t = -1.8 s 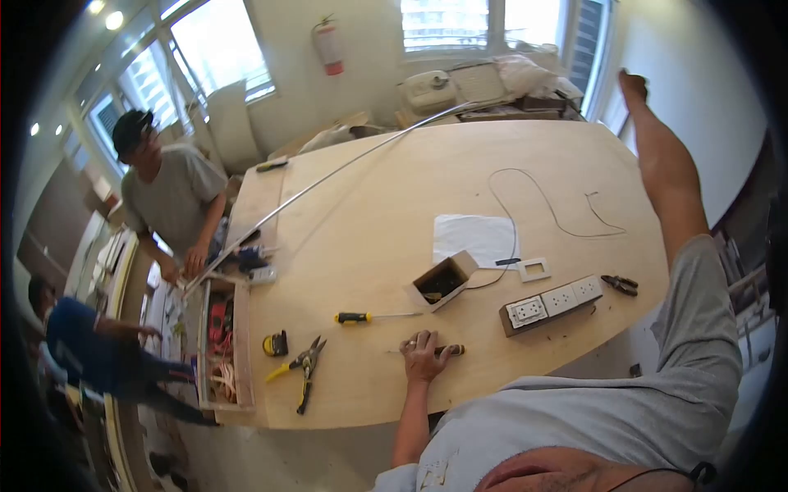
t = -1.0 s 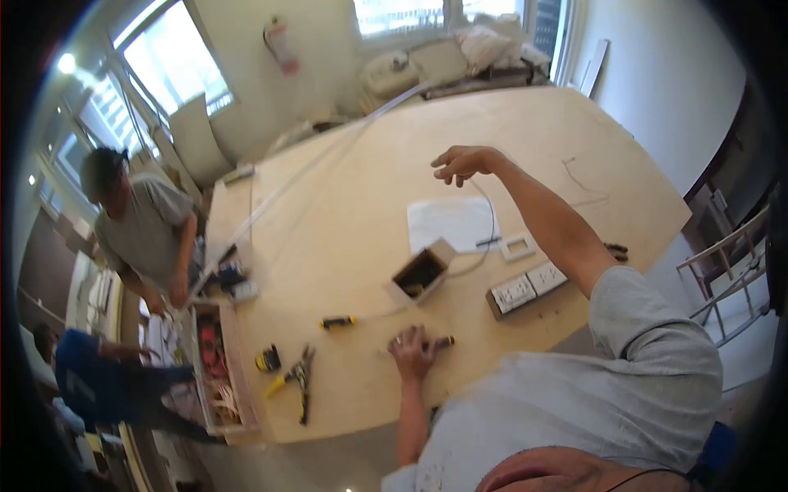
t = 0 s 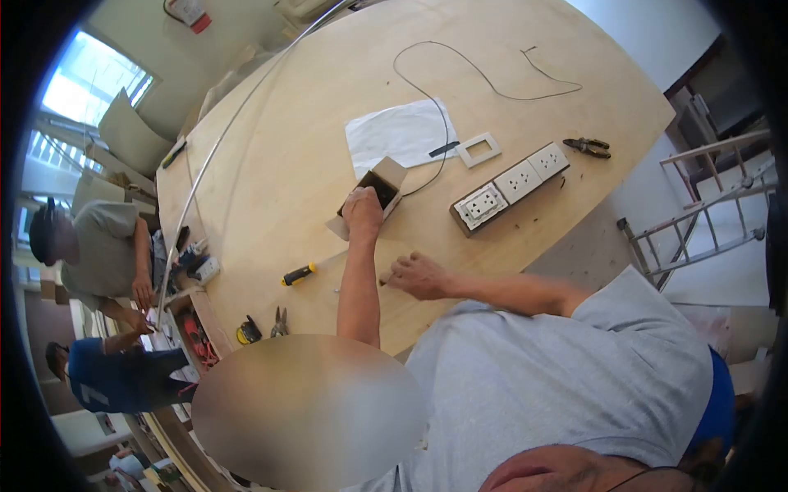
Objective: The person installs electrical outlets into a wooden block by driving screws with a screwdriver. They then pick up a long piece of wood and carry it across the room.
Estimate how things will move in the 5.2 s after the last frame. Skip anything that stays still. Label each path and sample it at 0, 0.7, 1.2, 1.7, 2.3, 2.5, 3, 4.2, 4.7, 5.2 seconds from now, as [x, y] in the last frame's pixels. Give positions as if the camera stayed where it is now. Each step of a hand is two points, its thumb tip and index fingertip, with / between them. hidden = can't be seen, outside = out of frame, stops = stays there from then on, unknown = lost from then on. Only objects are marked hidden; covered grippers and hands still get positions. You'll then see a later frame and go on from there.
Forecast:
long screwdriver with black and yellow handle: [313, 267] [313, 267] [313, 267] [313, 267] [313, 267] [313, 267] [313, 267] [449, 290] [539, 248] [556, 241]
small worn black and amber screwdriver: [384, 283] [416, 207] [414, 212] stops
black screw: hidden hidden hidden hidden [365, 277] [375, 317] [381, 317] hidden [468, 247] [492, 228]
left hand: [369, 194]/[370, 196] [379, 200]/[372, 198] [372, 208]/[367, 204] [367, 191]/[364, 181] [365, 274]/[361, 268] [377, 314]/[373, 311] [379, 314]/[376, 311] [463, 277]/[462, 276] [441, 234]/[454, 233] [471, 217]/[487, 217]
right hand: [402, 290]/[386, 277] [431, 216]/[424, 202] [427, 218]/[422, 207] [426, 212]/[421, 201] [423, 217]/[410, 202] [425, 218]/[410, 203] [381, 258]/[371, 250] [476, 314]/[474, 284] [574, 263]/[570, 246] [591, 252]/[588, 234]

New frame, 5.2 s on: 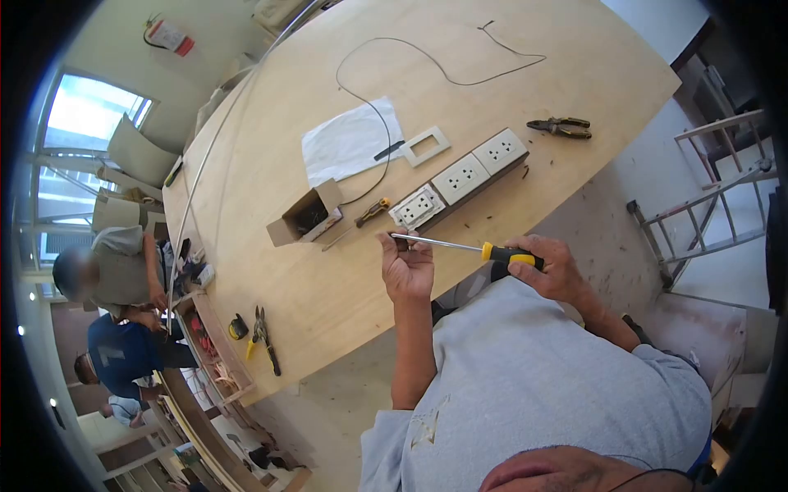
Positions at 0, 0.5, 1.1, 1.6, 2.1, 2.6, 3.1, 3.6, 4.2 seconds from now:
long screwdriver with black and yellow handle: [480, 250] [473, 258] [509, 248] [503, 184] [501, 176] [498, 167] [500, 166] stops
black screw: [398, 240] [400, 239] [460, 164] [434, 138] [423, 146] [422, 138] [429, 142] [424, 145] [423, 151]
left hand: [374, 231]/[391, 229] [386, 231]/[394, 233] [415, 192]/[409, 184] [418, 189]/[412, 181] [419, 186]/[416, 187] [421, 182]/[417, 187] [421, 180]/[416, 175] [417, 176]/[415, 181] [412, 179]/[409, 184]
right hand: [512, 266]/[512, 243] [506, 275]/[501, 249] [539, 271]/[524, 257] [532, 199]/[517, 196] [529, 189]/[516, 186] [530, 179]/[518, 176] [530, 178]/[520, 176] [530, 173]/[521, 169] [533, 174]/[522, 170]

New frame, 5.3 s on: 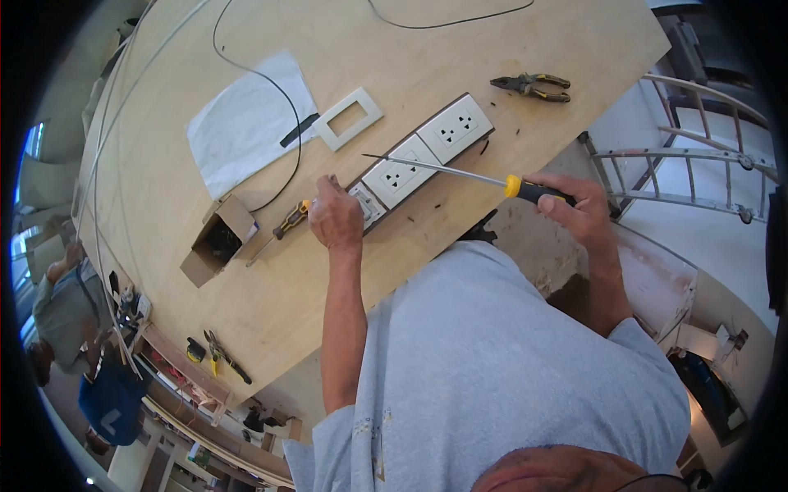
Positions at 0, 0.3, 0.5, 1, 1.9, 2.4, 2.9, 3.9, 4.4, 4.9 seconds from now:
long screwdriver with black and yellow handle: [504, 183] [500, 188] [497, 190] [494, 186] [470, 204] [408, 204] [402, 199] [320, 240] [306, 295] [304, 308]
black screw: [374, 156] [368, 168] [368, 174] [372, 176] [375, 222] [343, 225] [340, 220] [304, 237] hidden hidden
right hand: [540, 200]/[529, 178] [536, 206]/[525, 181] [534, 205]/[522, 180] [533, 198]/[521, 177] [523, 217]/[503, 191] [460, 212]/[437, 186] [450, 209]/[433, 182] [359, 253]/[363, 233] [356, 308]/[327, 300] [346, 309]/[317, 290]

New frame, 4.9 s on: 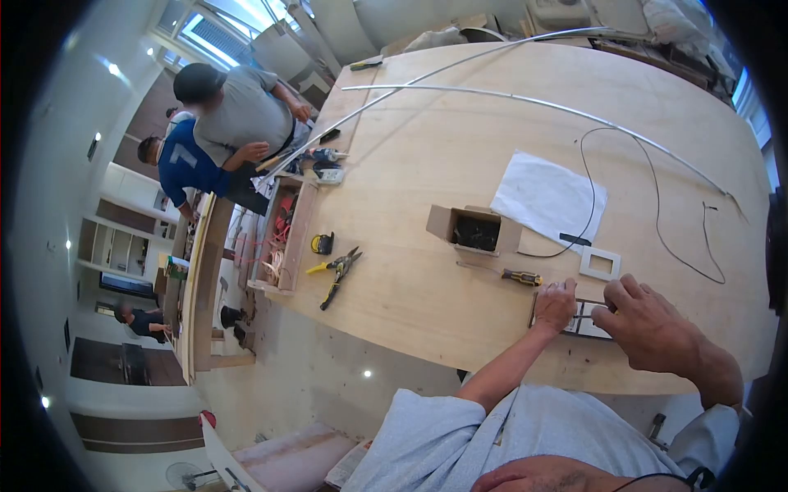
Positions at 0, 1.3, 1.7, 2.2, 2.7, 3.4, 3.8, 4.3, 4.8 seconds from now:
long screwdriver with black and yellow handle: [590, 317] [606, 317] [613, 313] [603, 318] [603, 316] [613, 312] stops
left hand: [572, 286]/[569, 286] [571, 286]/[569, 286] [571, 287]/[568, 288] [571, 286]/[567, 287] [572, 284]/[568, 285] [572, 285]/[568, 286] [578, 314]/[574, 299] [575, 306]/[570, 295] [573, 285]/[568, 285]
right hand: [612, 335]/[612, 315] [606, 342]/[614, 325] [610, 333]/[619, 318] [612, 337]/[614, 317] [622, 327]/[626, 316] [616, 335]/[620, 321] [614, 333]/[612, 320] [627, 294]/[616, 300] [650, 286]/[621, 305]

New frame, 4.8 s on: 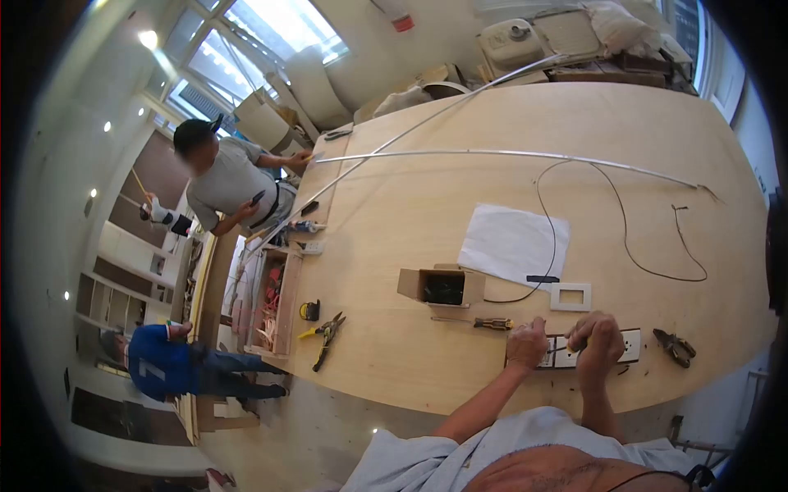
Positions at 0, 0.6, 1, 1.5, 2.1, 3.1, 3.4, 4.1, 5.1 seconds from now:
long screwdriver with black and yellow handle: [571, 343] [568, 347] [544, 360] hidden hidden hidden hidden [556, 338] hidden
right hand: [601, 314]/[575, 337] [615, 312]/[586, 332] [573, 373]/[569, 378] [572, 352]/[562, 371] [558, 368]/[553, 379] [563, 362]/[553, 370] [588, 312]/[570, 323] [564, 314]/[550, 334] [583, 300]/[564, 319]

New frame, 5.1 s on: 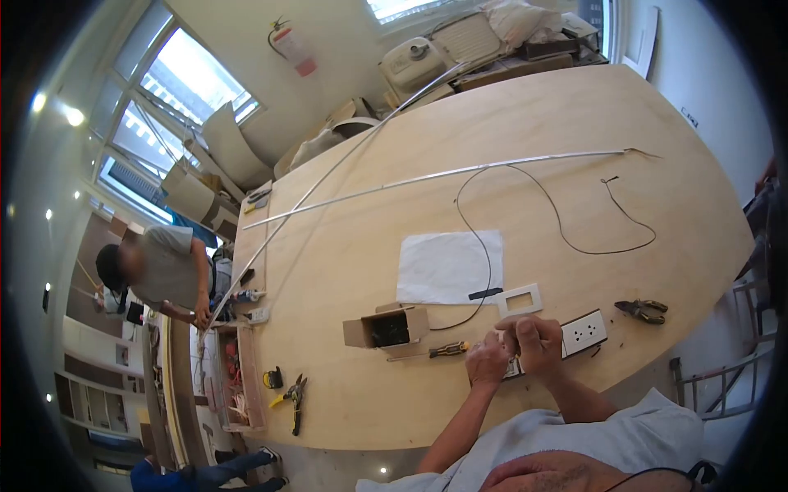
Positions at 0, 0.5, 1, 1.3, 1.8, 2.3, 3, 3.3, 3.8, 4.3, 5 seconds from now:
left hand: [505, 338]/[497, 338] [506, 340]/[497, 342] [499, 353]/[490, 352] [503, 339]/[496, 337] [502, 338]/[492, 335] [505, 340]/[493, 339] [499, 338]/[493, 338] [500, 338]/[492, 339] [500, 342]/[495, 339] [510, 351]/[495, 342] [499, 337]/[494, 339]
right hand: [521, 315]/[508, 337] [504, 344]/[500, 357] [503, 398]/[503, 395] [495, 346]/[493, 359] [521, 316]/[507, 335] [504, 323]/[498, 331] [534, 308]/[520, 327] [508, 360]/[501, 373] [495, 359]/[485, 365] [484, 355]/[471, 364] [489, 353]/[481, 361]

